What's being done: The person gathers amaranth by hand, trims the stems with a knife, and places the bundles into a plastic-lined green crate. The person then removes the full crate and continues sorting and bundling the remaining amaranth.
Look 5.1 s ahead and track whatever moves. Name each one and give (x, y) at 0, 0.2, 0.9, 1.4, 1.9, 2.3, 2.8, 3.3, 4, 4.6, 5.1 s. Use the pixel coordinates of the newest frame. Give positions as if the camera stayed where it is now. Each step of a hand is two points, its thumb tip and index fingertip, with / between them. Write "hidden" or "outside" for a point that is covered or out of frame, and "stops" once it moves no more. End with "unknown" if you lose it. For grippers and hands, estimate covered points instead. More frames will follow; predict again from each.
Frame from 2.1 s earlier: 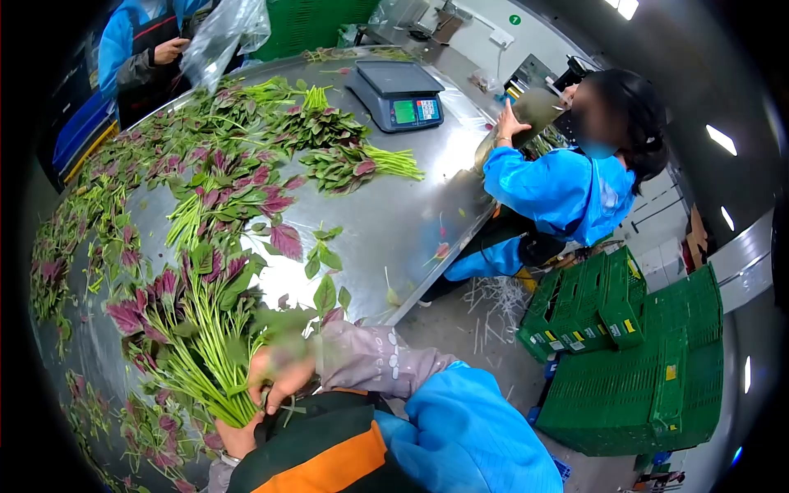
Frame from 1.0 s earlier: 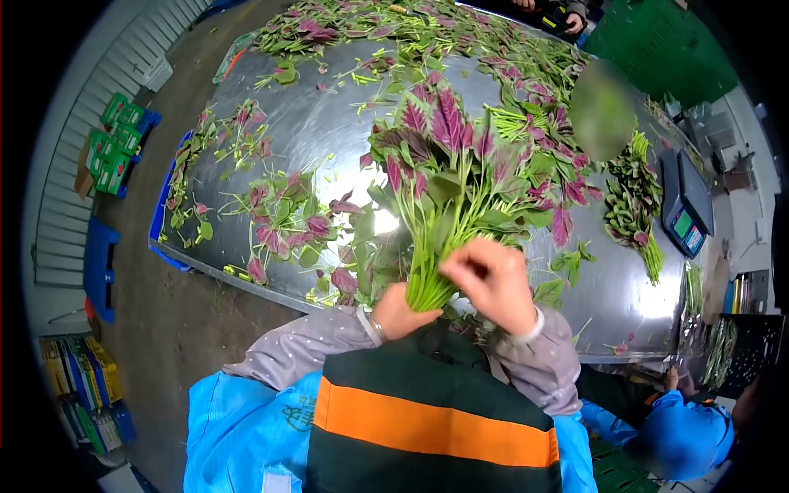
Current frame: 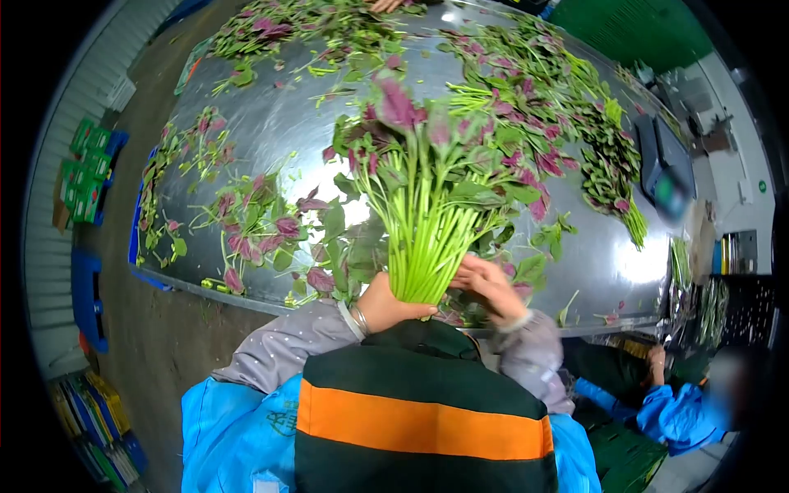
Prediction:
large amaranth bunch: (425, 197) (443, 221) (694, 250) (614, 260) (620, 257) (620, 257) (620, 257) (620, 257) (620, 257) (620, 257) hidden
small amaranth bunch: (503, 117) (503, 117) (503, 117) (503, 117) (519, 114) (518, 111) (473, 180) (425, 241) (444, 237) (461, 232) (499, 226)
left hand: (429, 308)/(434, 288) (431, 302)/(438, 291) (431, 303)/(431, 291) (472, 185)/(462, 153) (480, 127)/(486, 86) (491, 105)/(479, 95) (470, 226)/(507, 216) (423, 275)/(443, 290) (447, 283)/(457, 293) (406, 224)/(408, 217) (442, 232)/(442, 243)
right hand: (464, 276)/(446, 255) (419, 263)/(408, 265) (650, 288)/(645, 275) (607, 294)/(614, 291) (574, 307)/(578, 301) (576, 309)/(573, 309) (556, 305)/(556, 302) (448, 285)/(436, 289) (477, 294)/(468, 296) (452, 282)/(451, 283) (479, 266)/(472, 265)

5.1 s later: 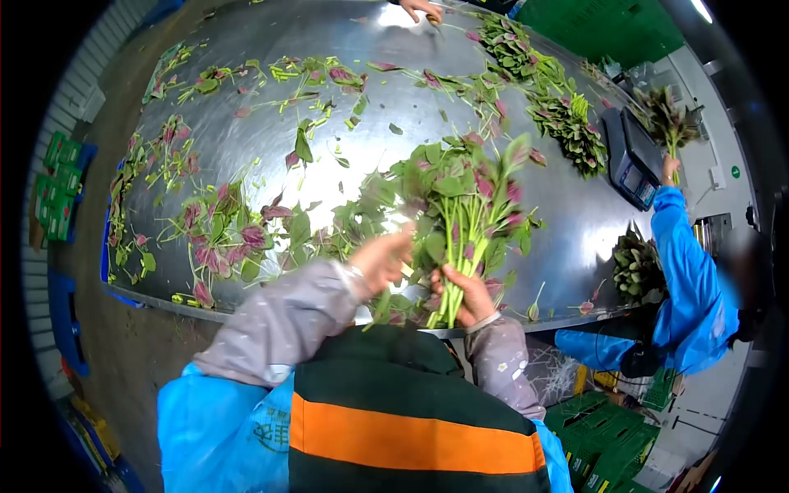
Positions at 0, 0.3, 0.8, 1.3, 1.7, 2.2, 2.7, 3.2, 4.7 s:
small amaranth bunch: (466, 224) (458, 234) (444, 212) (433, 227) (559, 237) (536, 285) (520, 268) (521, 284) (521, 304)
left hand: (407, 234)/(408, 244) (462, 267)/(462, 265) (461, 260)/(461, 242) (461, 309)/(479, 285) (590, 219)/(580, 210) (389, 10)/(417, 24) (451, 217)/(447, 201) (422, 209)/(415, 208) (462, 209)/(446, 196)
right hand: (447, 266)/(441, 266) (448, 288)/(445, 280) (471, 304)/(477, 271) (454, 312)/(463, 319) (501, 293)/(569, 214) (551, 285)/(566, 271) (535, 290)/(539, 280) (541, 312)/(549, 287) (513, 335)/(504, 308)

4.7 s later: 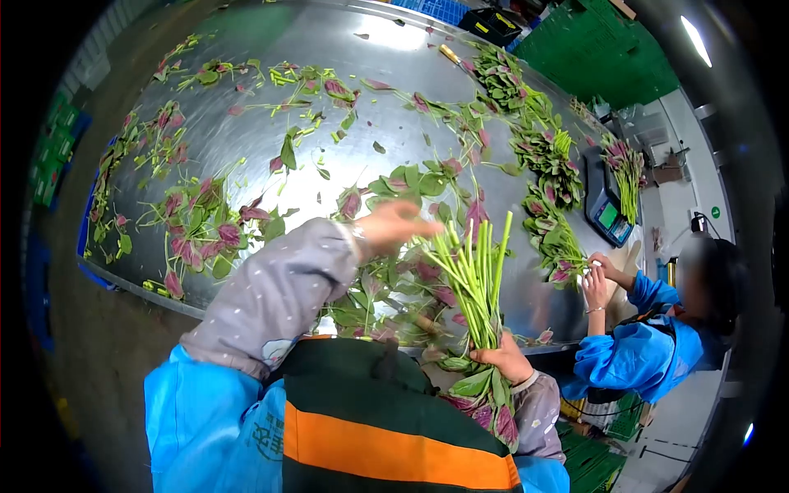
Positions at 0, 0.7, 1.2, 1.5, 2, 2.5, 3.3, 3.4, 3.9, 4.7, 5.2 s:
small amaranth bunch: (483, 327) (463, 321) (463, 310) (466, 307) (501, 334) (475, 341) (458, 350) (460, 354) (532, 336) (498, 345) (458, 337)
left hand: (433, 230)/(419, 216) (437, 291)/(427, 266) (330, 194)/(330, 179) (410, 256)/(411, 250) (437, 293)/(438, 280) (425, 263)/(424, 262) (428, 299)/(433, 294) (421, 290)/(425, 288) (370, 292)/(368, 291) (551, 374)/(556, 369) (435, 388)/(440, 387)
right hand: (473, 356)/(466, 329) (459, 357)/(450, 335) (469, 361)/(461, 342) (472, 360)/(464, 339) (500, 363)/(482, 342) (469, 376)/(455, 343) (450, 376)/(439, 360) (451, 378)/(440, 363) (523, 363)/(521, 317) (529, 428)/(556, 418) (420, 414)/(435, 408)

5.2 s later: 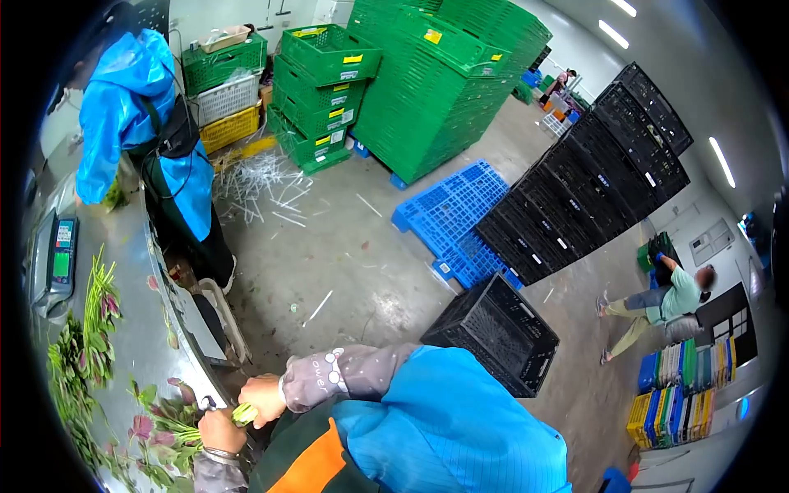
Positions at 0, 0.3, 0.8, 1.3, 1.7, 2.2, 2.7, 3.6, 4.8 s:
small amaranth bunch: (197, 431) (202, 436) (199, 449) outside (191, 476) (100, 436) (115, 351) (109, 358) (109, 358)
wooden-handled knife: (217, 436) (217, 436) (217, 436) (217, 436) (217, 436) (217, 436) (217, 436) (152, 352) outside
pile of loose amaranth leaves: outside outside outside outside outside outside outside (226, 474) hidden
left hand: (238, 421)/(234, 417) (245, 425)/(241, 420) (232, 438)/(227, 424) (172, 478)/(164, 470) (199, 465)/(195, 463) unknown
right hand: (262, 427)/(251, 407) (270, 434)/(258, 413) (249, 436)/(236, 423) (209, 426)/(181, 416) (210, 451)/(193, 440) (85, 382)/(79, 374) (136, 307)/(126, 294) (168, 359)/(167, 351) unknown

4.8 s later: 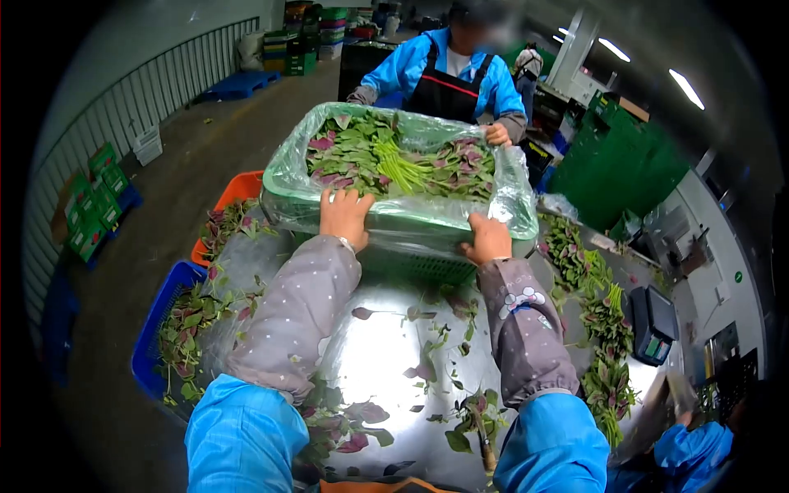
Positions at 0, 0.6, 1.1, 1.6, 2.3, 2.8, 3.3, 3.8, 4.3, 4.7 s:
thick amaranth bunch: hidden (465, 233) (436, 237) (430, 225) (421, 225) (419, 234) (489, 194) (628, 393) (521, 470) (503, 467)
plastic-lined green crate: (401, 185) (396, 234) (390, 233) (387, 238) (384, 234) (381, 234) (363, 235) (440, 391) stops
left hand: (361, 231)/(371, 206) (381, 325)/(382, 285) (417, 305)/(395, 297) (411, 305)/(386, 296) (418, 303)/(393, 293) (418, 302)/(393, 292) (411, 303)/(384, 294) (455, 390)/(457, 360) (544, 446)/(543, 428) (523, 474)/(530, 429)
right hand: (466, 248)/(474, 230) (501, 333)/(498, 294) (403, 249)/(404, 223) (413, 231)/(405, 214) (410, 231)/(406, 218) (400, 253)/(400, 237) (496, 157)/(491, 156) (692, 348)/(695, 333) (522, 451)/(525, 426) (491, 462)/(491, 438)

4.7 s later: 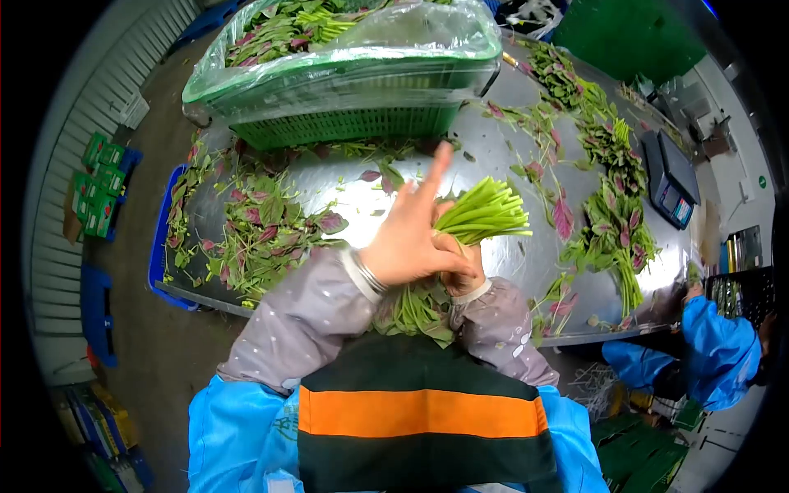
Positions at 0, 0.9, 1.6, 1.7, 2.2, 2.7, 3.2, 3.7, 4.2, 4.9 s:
thick amaranth bunch: (450, 253) (359, 225) (363, 233) (361, 226) (372, 238) (406, 194) (451, 253) (470, 245) (484, 263) (482, 286)
wooden-handled knife: hidden (479, 265) (453, 260) (458, 272) (459, 270) hidden hidden hidden hidden hidden
left hand: (465, 251)/(458, 170) (422, 234)/(423, 226) (424, 244)/(423, 239) (423, 234)/(420, 227) (414, 201)/(413, 190) (431, 147)/(432, 109) (285, 146)/(277, 132) (371, 207)/(363, 208) (353, 237)/(362, 224) (425, 273)/(400, 257)
right hand: (430, 241)/(431, 209) (479, 280)/(493, 269) (455, 273)/(460, 269) (463, 296)/(467, 290) (457, 293)/(468, 274) (387, 232)/(428, 145) (476, 257)/(475, 239) (489, 245)/(487, 238) (504, 280)/(500, 256) (509, 322)/(469, 293)

